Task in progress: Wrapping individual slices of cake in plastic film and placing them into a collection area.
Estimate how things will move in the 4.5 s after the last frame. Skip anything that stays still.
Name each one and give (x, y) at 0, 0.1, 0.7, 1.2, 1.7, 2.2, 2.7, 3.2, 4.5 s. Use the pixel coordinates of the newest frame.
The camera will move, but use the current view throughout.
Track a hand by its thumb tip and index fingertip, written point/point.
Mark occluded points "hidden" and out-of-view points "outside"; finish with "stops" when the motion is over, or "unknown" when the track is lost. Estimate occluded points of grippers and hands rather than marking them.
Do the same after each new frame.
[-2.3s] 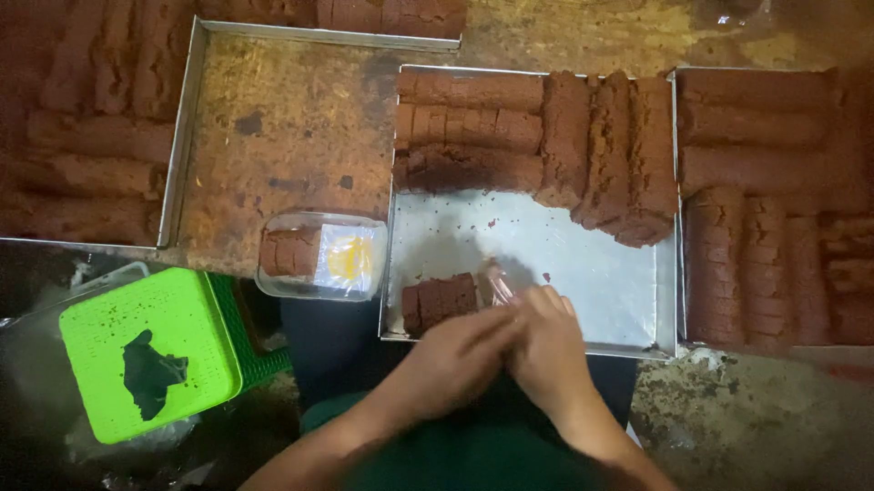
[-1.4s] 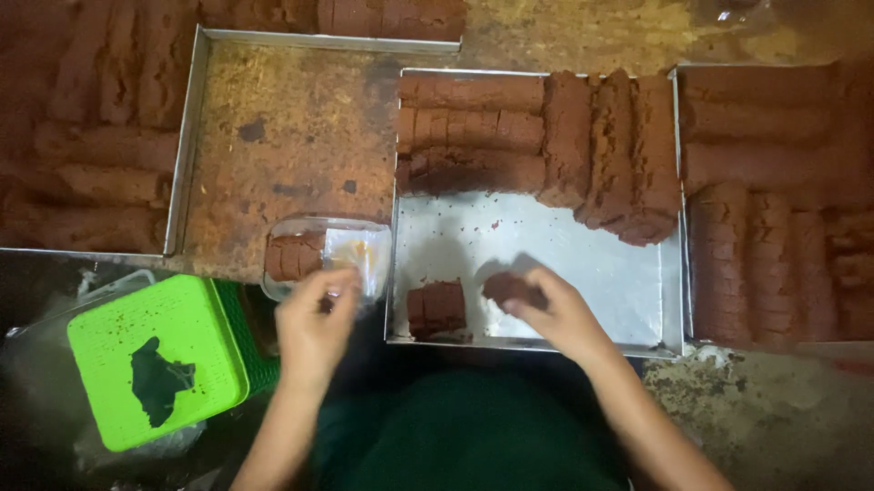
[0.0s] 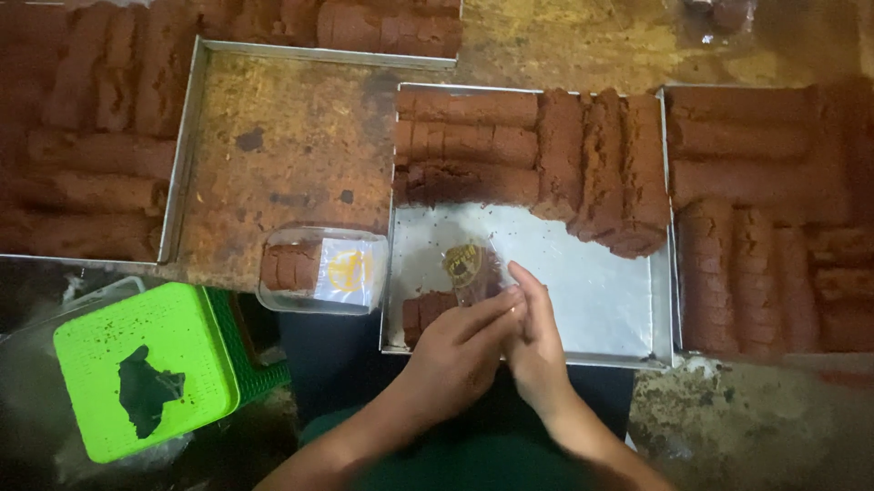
chocolate cake slice: (482, 286) (501, 291) (519, 297) (482, 304) (488, 303) (502, 324) (496, 325) (500, 315) hidden
clear plastic wrapper with yellow logo: (467, 267) (484, 275) (501, 292) (501, 305) (493, 301) (509, 317) (509, 318) (510, 321) hidden
left hand: (494, 336)/(519, 310) (520, 350)/(537, 324) (519, 375)/(555, 351) (476, 320)/(485, 293) (496, 324)/(503, 290) (486, 306)/(496, 292) (489, 307)/(495, 289) (505, 316)/(500, 285) (367, 292)/(364, 295)
right hand: (500, 318)/(510, 268) (506, 309)/(523, 263) (514, 317)/(526, 268) (540, 315)/(547, 331) (505, 348)/(510, 301) (495, 347)/(521, 344) (499, 339)/(508, 308) (505, 339)/(515, 337) (634, 259)/(640, 231)

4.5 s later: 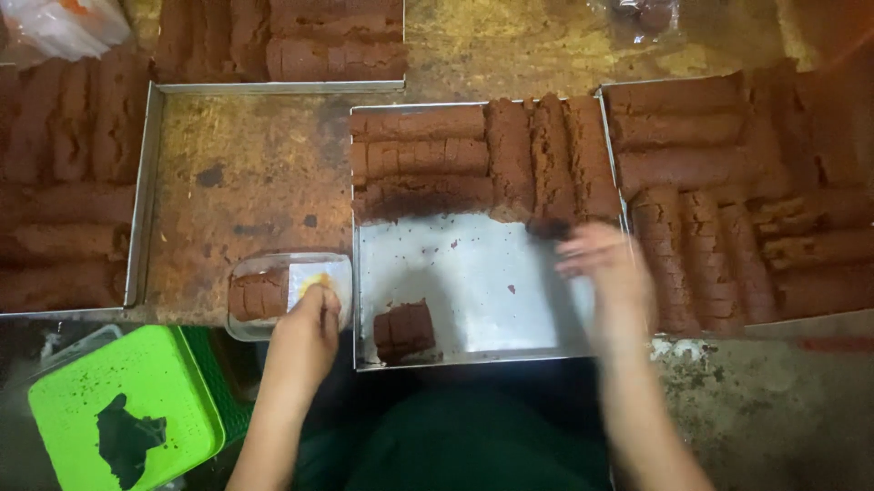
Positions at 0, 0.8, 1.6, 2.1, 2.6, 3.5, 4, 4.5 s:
chocolate cake slice: (422, 326) (460, 306) (474, 302) (515, 272) (444, 321) (557, 245) hidden hidden
clear plastic wrapper with yellow logo: (315, 285) (342, 297) (397, 297) (401, 291) (405, 298) (545, 243) hidden hidden
chocolate cake slice: (403, 330) (403, 330) (403, 330) (403, 330) (403, 330) (403, 330) (414, 311) (445, 302)
clear plastic wrapper with yellow logo: hidden hidden (311, 296) (311, 296) (311, 296) (311, 296) (314, 286) (378, 280)
left hand: (339, 313)/(336, 315) (371, 320)/(375, 304) (417, 340)/(431, 293) (419, 339)/(435, 294) (446, 333)/(447, 288) (391, 333)/(401, 323) (337, 314)/(341, 312) (417, 325)/(418, 279)
right hand: (588, 250)/(591, 223) (461, 324)/(467, 308) (482, 302)/(480, 278) (523, 272)/(525, 249) (449, 335)/(440, 300) (575, 255)/(575, 223) (423, 340)/(408, 289) (447, 326)/(448, 282)

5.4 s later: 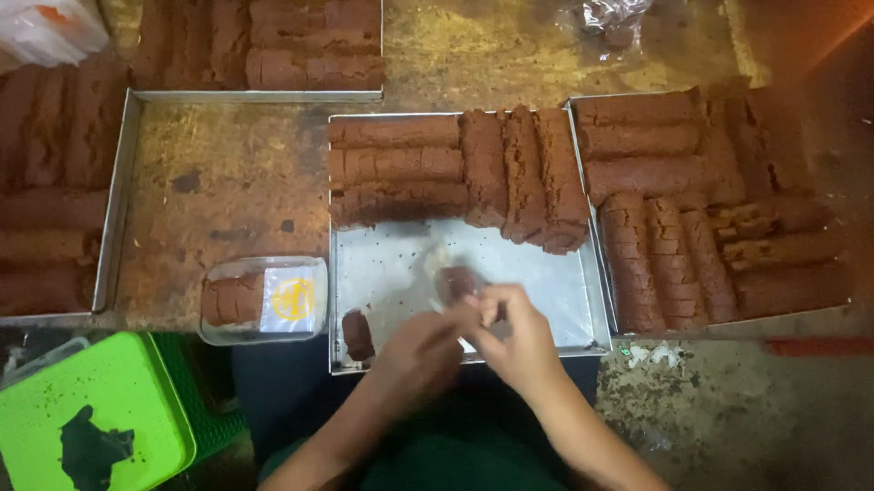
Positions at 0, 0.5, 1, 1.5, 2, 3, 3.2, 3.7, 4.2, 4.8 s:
chocolate cake slice: (457, 285) (633, 204) hidden hidden hidden hidden hidden hidden hidden hidden
clear plastic wrapper with yellow logo: (447, 271) (623, 187) hidden hidden hidden hidden hidden hidden hidden hidden
chocolate cake slice: (358, 334) (358, 334) (350, 341) (362, 304) (384, 299) (536, 248) hidden hidden hidden hidden
clear plastic wrapper with yellow logo: (291, 299) (291, 299) (291, 295) (290, 285) (332, 295) (522, 250) hidden hidden hidden hidden
broken chocolate cake slice: hidden hidden hidden hidden hidden hidden hidden (518, 243) (478, 301) (479, 301)
clear plastic wrapper with yellow logo: hidden hidden hidden hidden (288, 297) (288, 297) (291, 290) (296, 295) (328, 300) (365, 317)
left hand: (456, 341)/(475, 321) (333, 311)/(325, 286) (299, 312)/(296, 309) (303, 307)/(315, 291) (357, 326)/(362, 278) (344, 302)/(346, 288) (317, 311)/(307, 323) (337, 311)/(337, 303) (351, 322)/(352, 315) (375, 337)/(378, 331)
right hand: (465, 325)/(484, 316) (619, 236)/(675, 195) (350, 366)/(347, 324) (351, 316)/(364, 277) (389, 317)/(403, 288) (543, 249)/(538, 212) (562, 241)/(568, 207) (510, 260)/(507, 237) (492, 297)/(483, 272) (498, 311)/(505, 299)

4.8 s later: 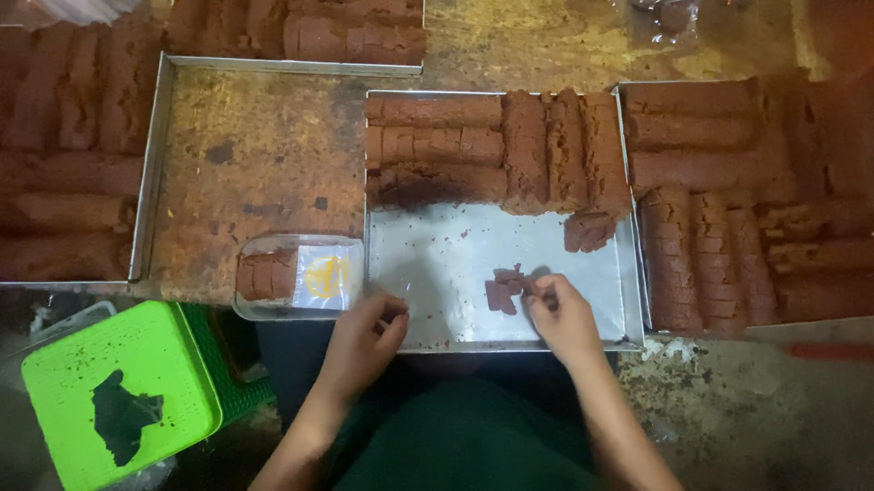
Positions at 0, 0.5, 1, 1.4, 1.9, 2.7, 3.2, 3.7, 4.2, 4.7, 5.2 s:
broken chocolate cake slice: (508, 289) (492, 281) (491, 276) (491, 306) (469, 323) (465, 277) (503, 296) hidden hidden hidden hidden
clear plastic wrapper with yellow logo: (399, 300) (407, 298) (411, 286) (439, 282) (455, 314) (455, 273) (500, 296) hidden hidden hidden hidden
chocolate cake slice: (589, 230) (589, 230) (589, 230) (589, 230) (589, 230) (589, 230) (589, 230) (589, 230) (572, 240) (526, 266) (494, 296)
clear plastic wrapper with yellow logo: (325, 276) (325, 276) (325, 276) (325, 276) (325, 276) (325, 276) (325, 276) (326, 268) (324, 267) (325, 279) (399, 278)
left hand: (406, 319)/(408, 314) (415, 322)/(419, 316) (424, 314)/(432, 303) (452, 327)/(467, 289) (461, 332)/(476, 290) (499, 342)/(507, 320) (468, 311)/(472, 282) (332, 301)/(326, 297) (355, 292)/(354, 285) (331, 292)/(326, 295) (414, 312)/(426, 297)
right hand: (528, 300)/(535, 289) (482, 300)/(488, 264) (483, 292)/(484, 271) (486, 328)/(504, 259) (480, 342)/(471, 320) (500, 310)/(462, 252) (521, 277)/(506, 272) (756, 61)/(754, 51) (542, 263)/(569, 219) (534, 249)/(533, 231) (483, 317)/(518, 268)

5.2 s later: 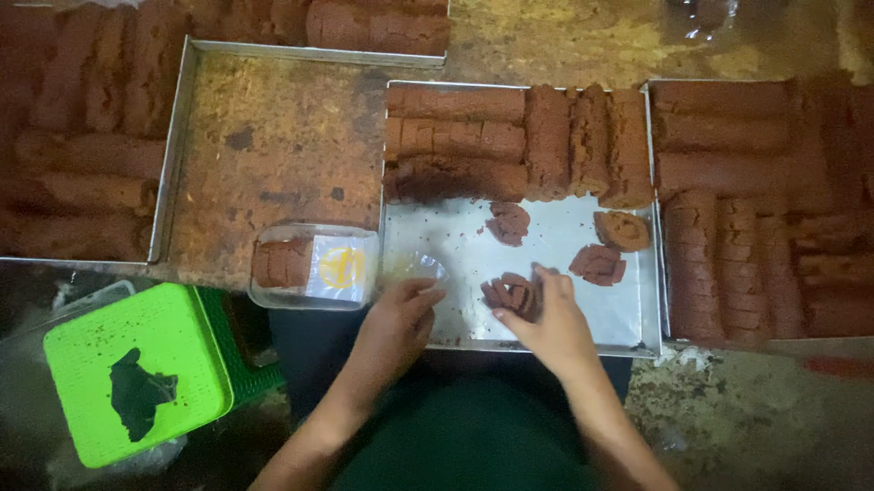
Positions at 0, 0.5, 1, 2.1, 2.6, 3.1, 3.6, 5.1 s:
chocolate cake slice: (509, 295) (499, 295) (470, 307) (680, 191) hidden hidden hidden hidden
clear plastic wrapper with yellow logo: (414, 271) (421, 281) (440, 285) (675, 172) hidden hidden hidden hidden
chocolate cake slice: (508, 222) (508, 222) (508, 222) (508, 222) (514, 216) (473, 289) (476, 285) hidden
clear plastic wrapper with yellow logo: (339, 267) (339, 267) (339, 267) (334, 260) (339, 266) (439, 256) (463, 251) hidden
chocolate cake slice: (621, 229) (621, 229) (621, 229) (621, 229) (621, 229) (621, 229) (621, 229) (584, 252)
left hand: (427, 307)/(440, 293) (443, 317)/(456, 290) (459, 321)/(466, 277) (364, 287)/(364, 275) (359, 296)/(360, 283) (463, 296)/(474, 267) (486, 308)/(482, 268) (356, 270)/(356, 270)
right hand: (497, 315)/(535, 267) (486, 313)/(512, 267) (471, 327)/(468, 294) (626, 219)/(624, 200) (523, 229)/(525, 196) (467, 309)/(461, 284) (485, 314)/(489, 293) (566, 264)/(591, 243)

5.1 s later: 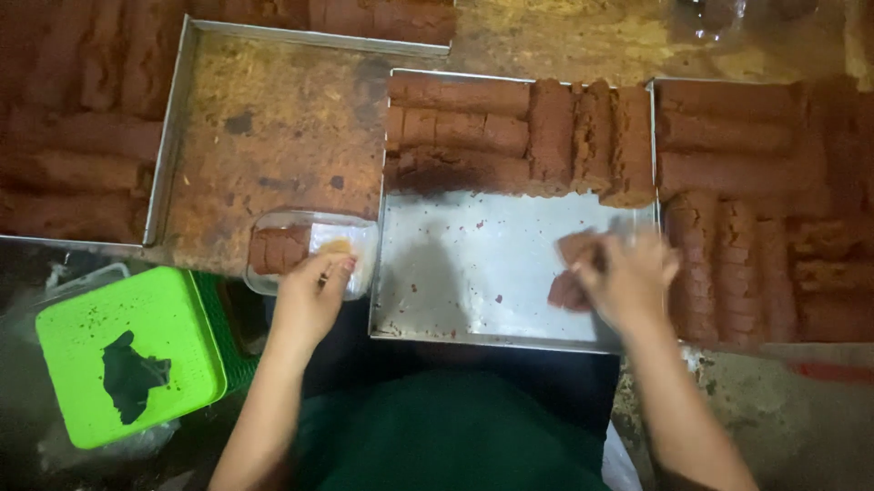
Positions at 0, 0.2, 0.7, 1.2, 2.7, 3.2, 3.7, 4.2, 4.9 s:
chocolate cake slice: (583, 251) (529, 286) (446, 295) (464, 299) hidden hidden hidden hidden hidden
clear plastic wrapper with yellow logo: (336, 251) (344, 259) (412, 278) (423, 265) hidden hidden hidden hidden hidden
chocolate cake slice: (569, 291) (569, 291) (569, 291) (569, 291) (545, 297) (502, 298) (476, 304) (507, 295) hidden
clear plastic wrapper with yellow logo: hidden hidden (338, 258) (338, 258) (346, 256) (457, 256) (463, 274) (498, 282) hidden
chocolate cake slice: hidden hidden hidden hidden hidden (631, 199) (631, 199) (631, 199) (609, 230)
left hand: (355, 259)/(355, 259) (347, 261)/(346, 253) (428, 308)/(432, 254) (438, 308)/(457, 274) (353, 257)/(364, 263) (441, 296)/(460, 258) (460, 312)/(474, 261) (524, 339)/(533, 345) (359, 281)/(362, 279)
right hand: (565, 262)/(591, 241) (529, 303)/(523, 273) (418, 310)/(422, 281) (479, 315)/(457, 284) (546, 287)/(545, 267) (479, 336)/(509, 267) (481, 334)/(474, 297) (494, 308)/(499, 263) (597, 239)/(613, 232)

